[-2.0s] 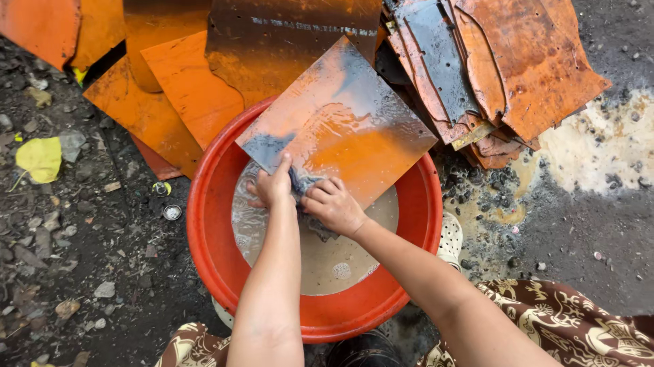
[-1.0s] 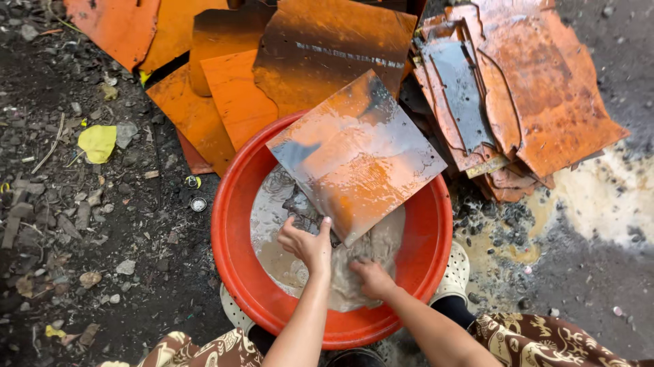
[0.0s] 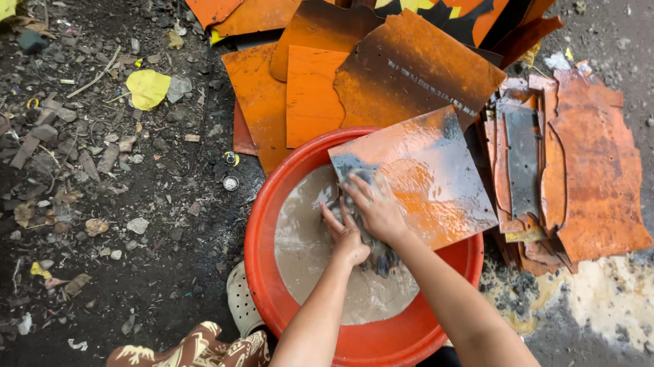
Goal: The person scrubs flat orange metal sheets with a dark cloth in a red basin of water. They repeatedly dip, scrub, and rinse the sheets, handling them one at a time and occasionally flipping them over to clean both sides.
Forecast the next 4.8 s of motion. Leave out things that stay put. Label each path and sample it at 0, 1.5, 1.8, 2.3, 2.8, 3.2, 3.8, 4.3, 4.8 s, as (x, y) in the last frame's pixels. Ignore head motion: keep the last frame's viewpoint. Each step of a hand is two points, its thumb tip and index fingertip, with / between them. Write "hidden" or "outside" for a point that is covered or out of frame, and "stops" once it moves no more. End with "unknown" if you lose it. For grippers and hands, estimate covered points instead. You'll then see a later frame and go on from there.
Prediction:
square orange metal sheet: (414, 180) (393, 195) (389, 196) (386, 195) (389, 179) (382, 181) (378, 180) (382, 181) (413, 109)
dark cloth: (368, 214) (379, 180) (405, 138) (437, 145) (404, 206) (461, 192) (455, 217) (425, 274) (432, 274)
left hand: (377, 243)/(339, 198) (402, 247)/(366, 177) (402, 245)/(364, 178) (404, 245)/(368, 176) (401, 245)/(369, 175) (403, 243)/(371, 174) (403, 242)/(368, 175) (355, 205)/(341, 191) (357, 140)/(357, 131)
right hand: (360, 206)/(349, 185) (375, 175)/(370, 160) (404, 133)/(408, 113) (437, 135)/(442, 118) (405, 213)/(408, 195) (457, 187)/(468, 174) (452, 228)/(460, 211) (441, 258)/(451, 254) (550, 176)/(535, 156)

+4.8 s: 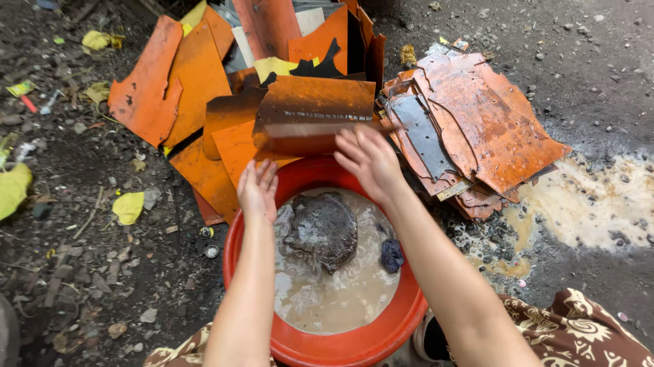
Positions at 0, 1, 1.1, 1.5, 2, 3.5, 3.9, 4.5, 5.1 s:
square orange metal sheet: (322, 138) (301, 125) stops
long jagged orange metal sheet: (498, 122) (498, 122) (498, 122) (488, 129) (463, 130) (328, 207) (327, 210) (328, 202) (326, 200)
dark cloth: (391, 256) (391, 256) (391, 256) (391, 256) (391, 256) (356, 244) (334, 222) (303, 188) (321, 192)
left hand: (256, 172)/(259, 167) (315, 237)/(309, 229) (310, 238)/(304, 230) (302, 235)/(295, 227) (299, 231)/(292, 222) (322, 251)/(310, 219) (328, 258)/(308, 219) (327, 257)/(307, 219) (329, 252)/(303, 215)
right hand: (364, 138)/(358, 130) (477, 188)/(475, 187) (504, 190)/(500, 189) (508, 172)/(506, 167) (498, 201)/(502, 189) (366, 244)/(355, 228) (327, 205)/(331, 185) (299, 203)/(298, 185) (330, 211)/(319, 198)

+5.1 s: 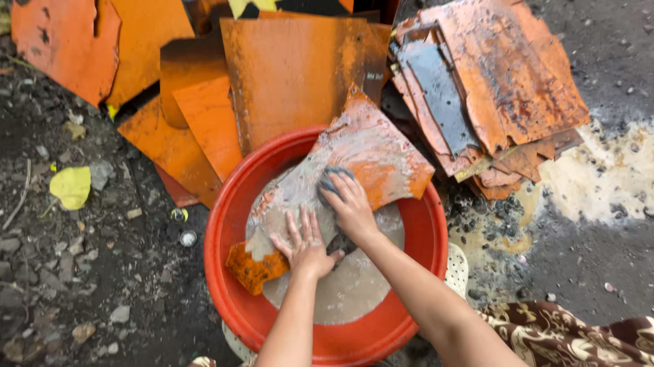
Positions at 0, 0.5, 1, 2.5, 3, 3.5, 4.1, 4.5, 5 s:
long jagged orange metal sheet: (332, 181) (328, 177) (321, 180) (324, 185) (327, 192) (332, 176) (318, 217) stops
dark cloth: (333, 183) (337, 175) (334, 130) (325, 181) (396, 166) (389, 231) (348, 288) (368, 270) (474, 211)
left hand: (343, 257)/(310, 211) (343, 259)/(309, 209) (344, 263)/(307, 213) (350, 264)/(310, 211) (351, 269)/(311, 214) (347, 267)/(323, 228) (352, 294)/(354, 279) (355, 261)/(356, 233) (378, 200)/(376, 185)
right hand: (343, 206)/(331, 191) (341, 197)/(331, 179) (332, 141)/(326, 126) (334, 204)/(324, 192) (395, 189)/(393, 168) (389, 245)/(392, 226) (353, 293)/(356, 282) (418, 275)/(415, 263) unknown

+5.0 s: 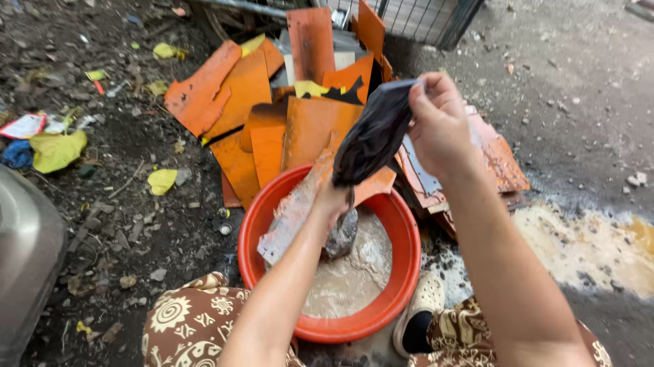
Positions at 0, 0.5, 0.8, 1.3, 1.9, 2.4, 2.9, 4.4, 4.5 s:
long jagged orange metal sheet: (312, 204) (312, 204) (317, 190) (323, 187) (321, 179) (320, 176) (321, 176) (343, 190) (345, 193)
dark cloth: (373, 133) (343, 192) (328, 205) (283, 213) (292, 214) (301, 207) (310, 176) (344, 284) (332, 295)
left hand: (352, 179)/(352, 174) (326, 190)/(329, 175) (284, 229)/(279, 220) (275, 263)/(252, 258) (285, 249)/(257, 248) (284, 243)/(258, 244) (285, 243)/(260, 240) (286, 250)/(278, 250) (287, 248)/(280, 246)
right hand: (417, 85)/(417, 84) (363, 162)/(364, 161) (348, 174)/(353, 172) (278, 233)/(275, 211) (292, 231)/(290, 213) (295, 224)/(293, 211) (306, 190)/(302, 178) (342, 305)/(338, 285) (333, 304)/(331, 290)

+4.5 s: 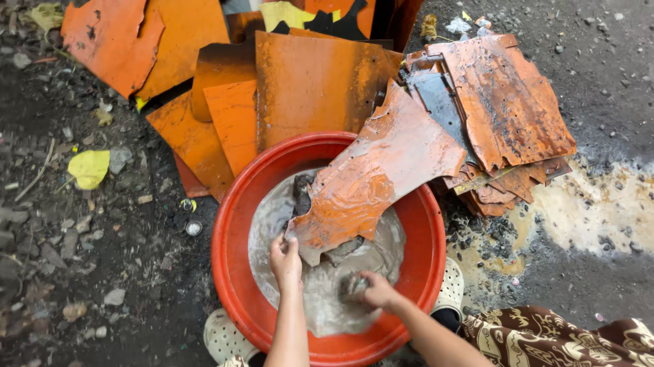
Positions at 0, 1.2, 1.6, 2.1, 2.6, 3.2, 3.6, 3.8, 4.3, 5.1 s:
long jagged orange metal sheet: (375, 171) (360, 161) (367, 166) (377, 166) (389, 165) (391, 161) (384, 156) (380, 152) (374, 162) (376, 155)
dark cloth: (354, 286) (350, 183) (333, 247) (376, 267) (316, 275) (343, 204) (305, 203) (314, 220) (331, 216) (308, 199)
left hand: (295, 237)/(285, 232) (309, 234)/(296, 229) (304, 237)/(293, 230) (294, 242)/(287, 240) (293, 240)/(290, 234) (323, 234)/(310, 206) (313, 240)/(292, 221) (309, 236)/(286, 219) (308, 241)/(287, 225) (307, 242)/(276, 216)
right hand: (357, 298)/(352, 278) (350, 196)/(355, 170) (343, 261)/(331, 256) (369, 293)/(363, 269) (322, 263)/(321, 254) (364, 170)/(361, 167) (309, 215)/(309, 191) (324, 224)/(313, 208) (337, 224)/(325, 212) (318, 215)/(302, 199)

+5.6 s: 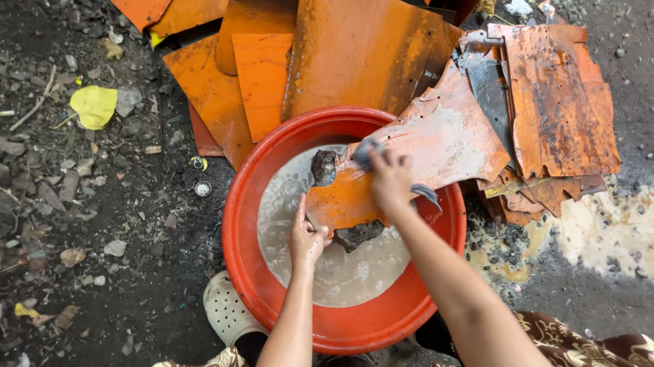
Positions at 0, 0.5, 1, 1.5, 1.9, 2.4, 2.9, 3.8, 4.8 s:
long jagged orange metal sheet: (417, 153) (416, 149) (413, 152) (410, 167) (407, 162) (399, 168) (407, 160) (403, 155) (443, 160)
dark cloth: (370, 156) (344, 177) (379, 166) (334, 249) (361, 242) (337, 278) (351, 201) (395, 217) (407, 249)
left hand: (327, 233)/(301, 198) (327, 231)/(303, 196) (326, 228)/(304, 195) (316, 220)/(302, 201) (315, 220)/(305, 203) (313, 218)/(302, 207) (347, 224)/(326, 183) (364, 252)/(346, 195) (348, 249)/(362, 233)
right hand: (382, 174)/(370, 153) (345, 191)/(335, 169) (388, 189)/(376, 168) (340, 267)/(321, 256) (387, 249)/(367, 237) (353, 282)/(342, 274) (353, 217)/(345, 199) (392, 232)/(397, 214) (419, 217)/(407, 215)

